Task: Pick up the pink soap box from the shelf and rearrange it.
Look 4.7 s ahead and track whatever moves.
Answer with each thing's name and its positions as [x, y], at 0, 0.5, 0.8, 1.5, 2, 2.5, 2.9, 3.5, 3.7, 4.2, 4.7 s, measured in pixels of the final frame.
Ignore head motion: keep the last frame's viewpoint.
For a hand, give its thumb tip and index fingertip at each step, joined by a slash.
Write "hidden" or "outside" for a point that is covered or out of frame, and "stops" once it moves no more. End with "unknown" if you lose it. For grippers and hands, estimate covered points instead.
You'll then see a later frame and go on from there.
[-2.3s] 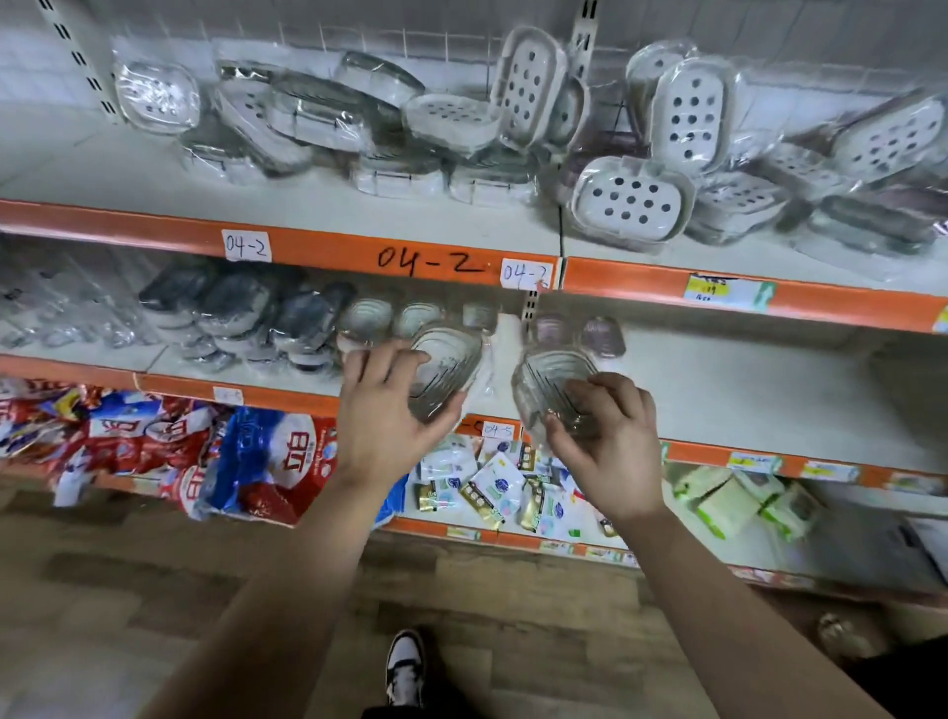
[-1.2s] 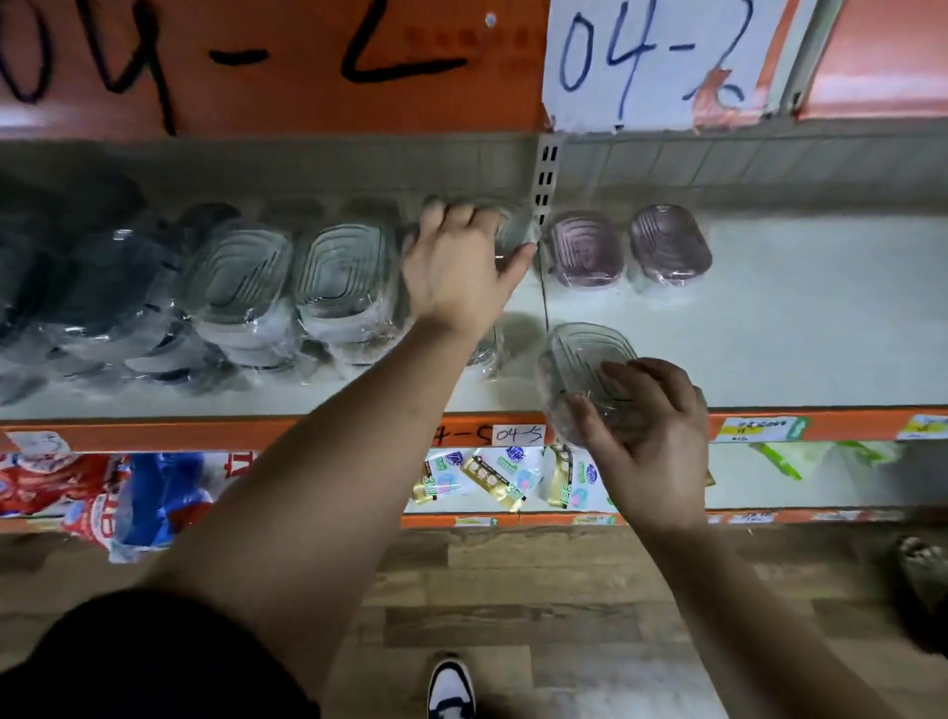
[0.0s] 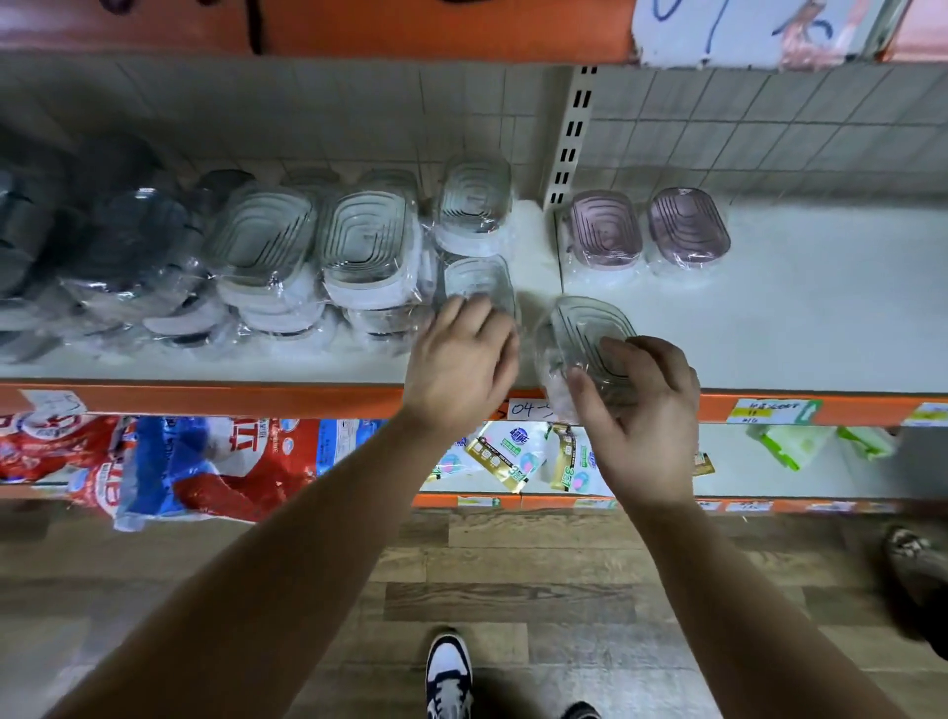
green-lidded soap box in plastic wrap: [591, 353] [480, 290] [477, 272] [478, 282] stops
left hand: [503, 334]/[494, 338] [425, 380]/[411, 388] [420, 382]/[410, 389] [457, 421]/[439, 424] [491, 347]/[446, 350] unknown
right hand: [580, 368]/[600, 347] [464, 315]/[494, 294] [458, 292]/[485, 271] [578, 371]/[574, 330] unknown

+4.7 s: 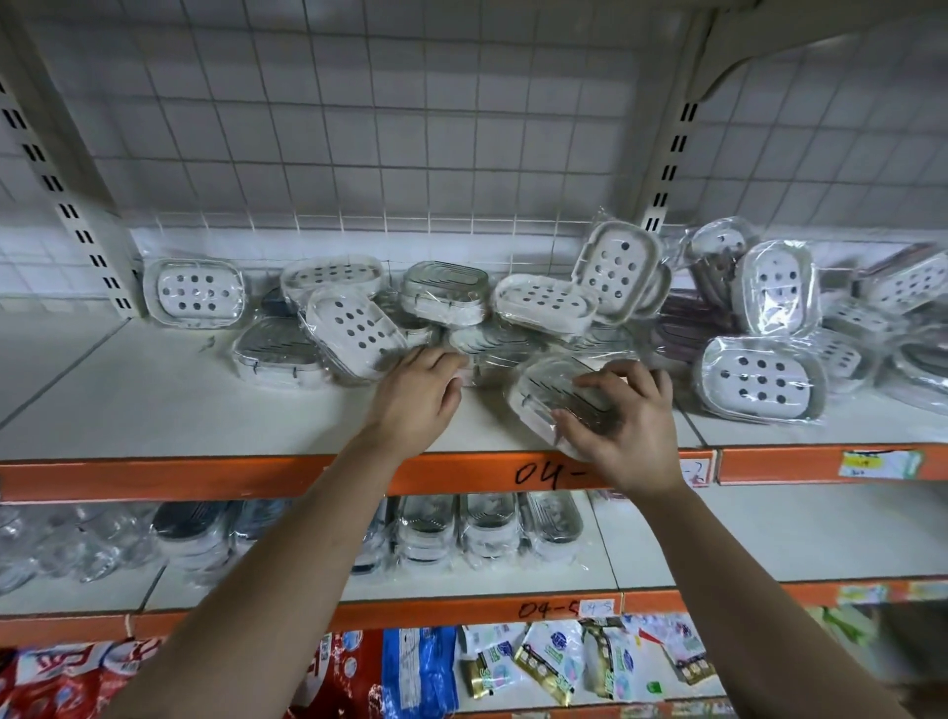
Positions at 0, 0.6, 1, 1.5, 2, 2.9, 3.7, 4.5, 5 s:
green-lidded soap box in plastic wrap: [561, 400] [610, 406] [609, 406] [661, 460] [738, 616] [560, 506] stops
green-lidded soap box in plastic wrap: [493, 350] [479, 371] [484, 376] [531, 426] [596, 599] [527, 611] [479, 607] [439, 481] [430, 504]
left hand: [454, 377]/[459, 361] [482, 394]/[460, 386] [492, 402]/[472, 383] [568, 460]/[529, 425] [638, 647]/[594, 604] [549, 634]/[522, 618] [497, 631]/[471, 617] [464, 487]/[436, 480] [464, 538]/[451, 524]
right hand: [559, 410]/[575, 389] [604, 412]/[622, 399] [610, 417]/[619, 397] [670, 493]/[670, 451] [758, 658]/[747, 618] [554, 515]/[564, 502] [557, 575]/[552, 562] [522, 613]/[518, 607] [545, 612]/[539, 597]

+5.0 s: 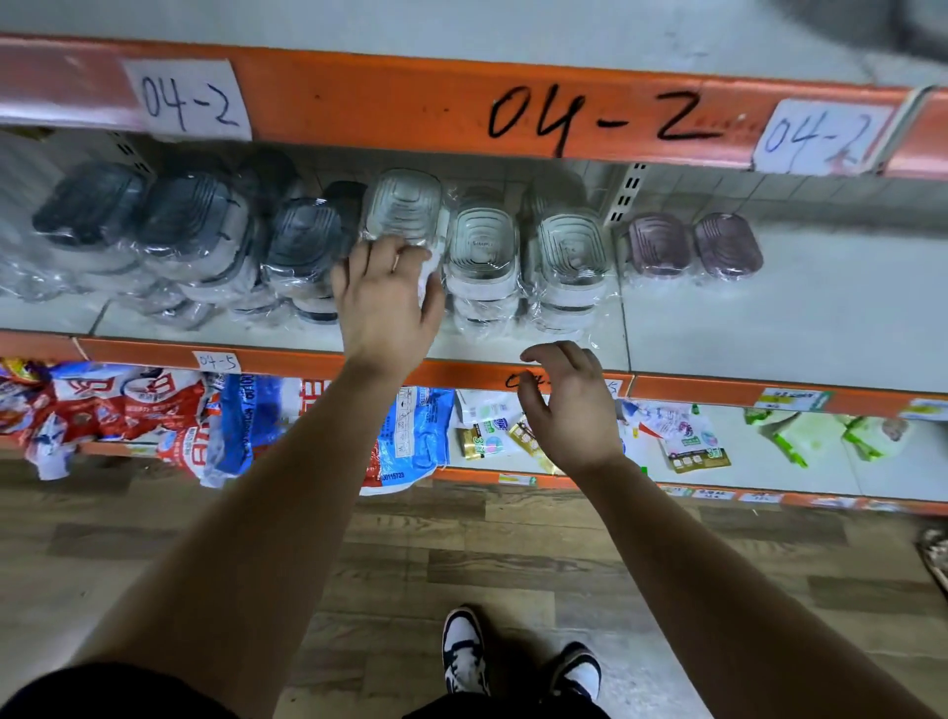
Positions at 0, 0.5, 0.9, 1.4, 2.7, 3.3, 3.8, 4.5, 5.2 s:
left hand: [430, 276]/[418, 261] [519, 269]/[505, 279] [476, 9]/[443, 61] outside outside outside outside outside outside
right hand: [529, 375]/[525, 360] [651, 294]/[631, 283] [835, 4]/[762, 38] outside outside outside outside outside [400, 6]/outside

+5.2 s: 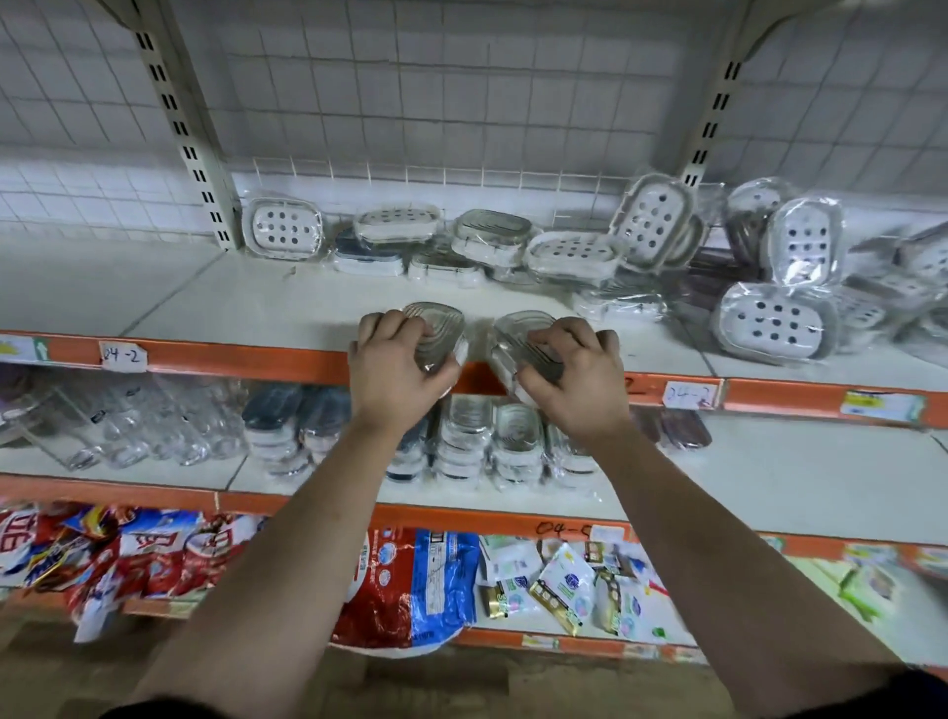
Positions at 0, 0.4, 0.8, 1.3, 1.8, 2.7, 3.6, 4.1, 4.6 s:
green-lidded soap box in plastic wrap: [434, 336] [528, 489] [546, 465] [538, 409] [537, 416] [519, 435] stops
green-lidded soap box in plastic wrap: [524, 353] [627, 492] [630, 501] [627, 487] [624, 493] [583, 421] [575, 436] stops
left hand: [452, 357]/[426, 344] [544, 510]/[518, 486] [563, 481]/[539, 461] [555, 421]/[533, 411] [553, 425]/[532, 419] [536, 494]/[530, 497] [538, 477]/[530, 484] [452, 355]/[447, 366] [366, 267]/[364, 281]
right hand: [521, 365]/[531, 344] [631, 521]/[636, 489] [629, 520]/[639, 505] [624, 499]/[633, 486] [622, 504]/[630, 492] [576, 411]/[588, 409] [632, 453]/[627, 446] [581, 342]/[574, 339] [479, 268]/[482, 256]

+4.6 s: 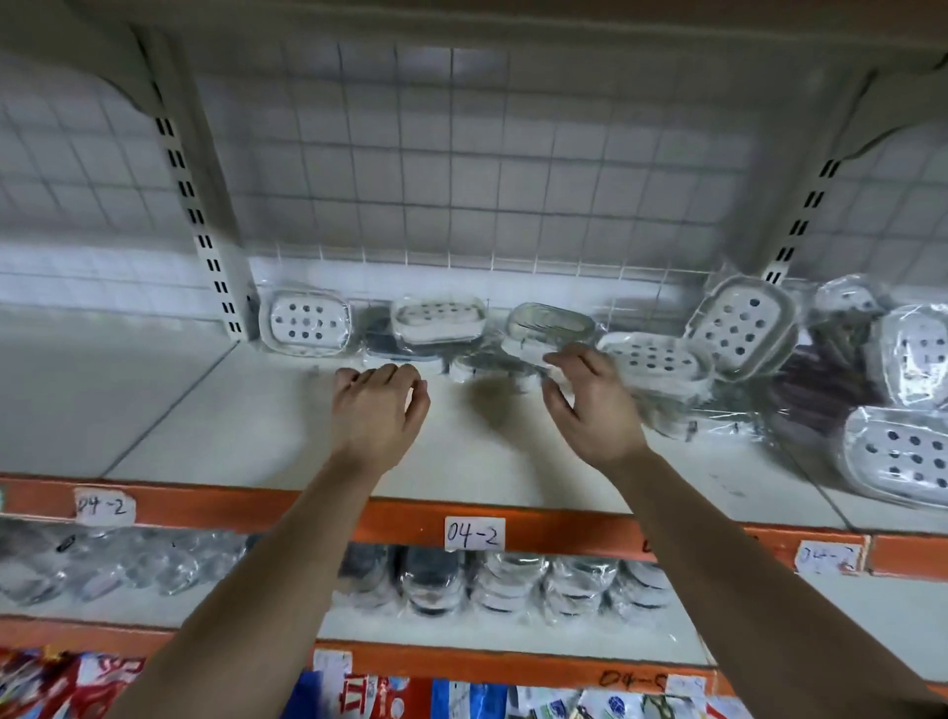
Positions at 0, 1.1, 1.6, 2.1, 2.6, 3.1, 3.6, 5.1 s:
green-lidded soap box in plastic wrap: [548, 336] [506, 381] [501, 424] [499, 425] [500, 428] [499, 429] [501, 426] outside
green-lidded soap box in plastic wrap: [438, 319] [438, 319] [438, 319] [432, 321] [428, 330] [409, 373] [413, 414] [592, 696]
left hand: [413, 382]/[407, 396] [412, 386]/[409, 399] [419, 387]/[416, 397] [441, 346]/[431, 311] [431, 347]/[422, 317] [428, 378]/[395, 342] [401, 393]/[390, 391] outside/[557, 673]
right hand: [548, 384]/[548, 366] [493, 387]/[520, 368] [493, 433]/[516, 415] [495, 430]/[517, 411] [494, 431]/[518, 412] [493, 430]/[518, 408] [492, 429]/[517, 408] outside/[718, 676]

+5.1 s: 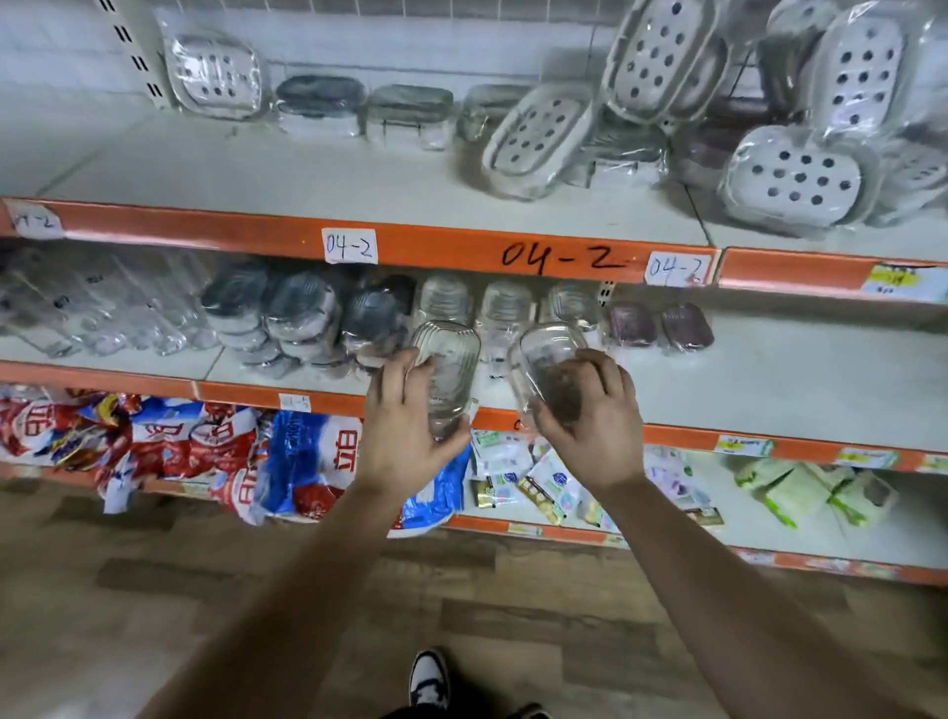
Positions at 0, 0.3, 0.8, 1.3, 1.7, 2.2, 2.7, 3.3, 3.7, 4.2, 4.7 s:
green-lidded soap box in plastic wrap: [550, 375] [540, 364] [535, 355] [531, 350] [515, 311] [501, 300] [488, 312] stops
green-lidded soap box in plastic wrap: [443, 371] [446, 344] [454, 287] [446, 287] [430, 302] stops
left hand: [466, 414]/[427, 366] [467, 378]/[435, 333] [472, 306]/[441, 280] [469, 307]/[436, 277] [451, 332]/[443, 320] [448, 368]/[436, 383] [461, 366]/[453, 378] [429, 300]/[423, 311] [305, 187]/[308, 201] [296, 116]/[300, 98] [302, 119]/[297, 106]
right hand: [538, 398]/[563, 371] [524, 380]/[547, 368] [520, 368]/[542, 359] [517, 362]/[539, 352] [504, 317]/[524, 312] [485, 281]/[511, 284] [512, 318]/[522, 312] [519, 276]/[518, 274] [410, 167]/[415, 168] [375, 118]/[388, 119] [405, 117]/[406, 100]

